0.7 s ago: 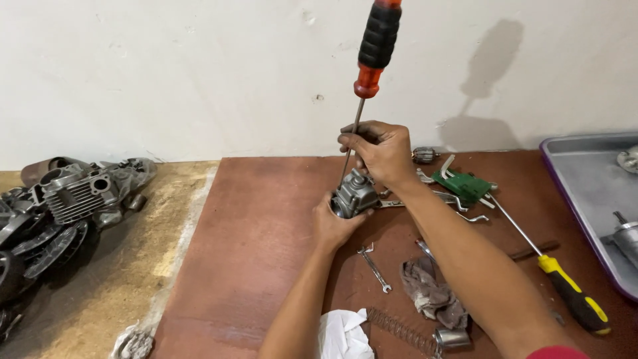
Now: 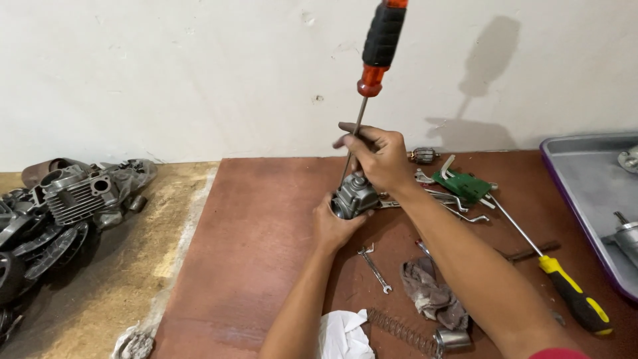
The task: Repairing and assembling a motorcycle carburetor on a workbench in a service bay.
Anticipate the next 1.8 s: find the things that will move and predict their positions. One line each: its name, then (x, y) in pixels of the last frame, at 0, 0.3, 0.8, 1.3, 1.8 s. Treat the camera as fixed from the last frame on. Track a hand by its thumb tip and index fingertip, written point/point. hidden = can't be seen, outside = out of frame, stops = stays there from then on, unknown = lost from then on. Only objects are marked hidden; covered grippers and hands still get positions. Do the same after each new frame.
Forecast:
red and black handled screwdriver: (371, 82) (364, 79) (359, 83) (356, 81) (422, 72)
right hand: (346, 135)/(339, 130) (346, 136)/(337, 128) (337, 140)/(335, 150) (342, 139)/(340, 141) (381, 136)/(375, 126)

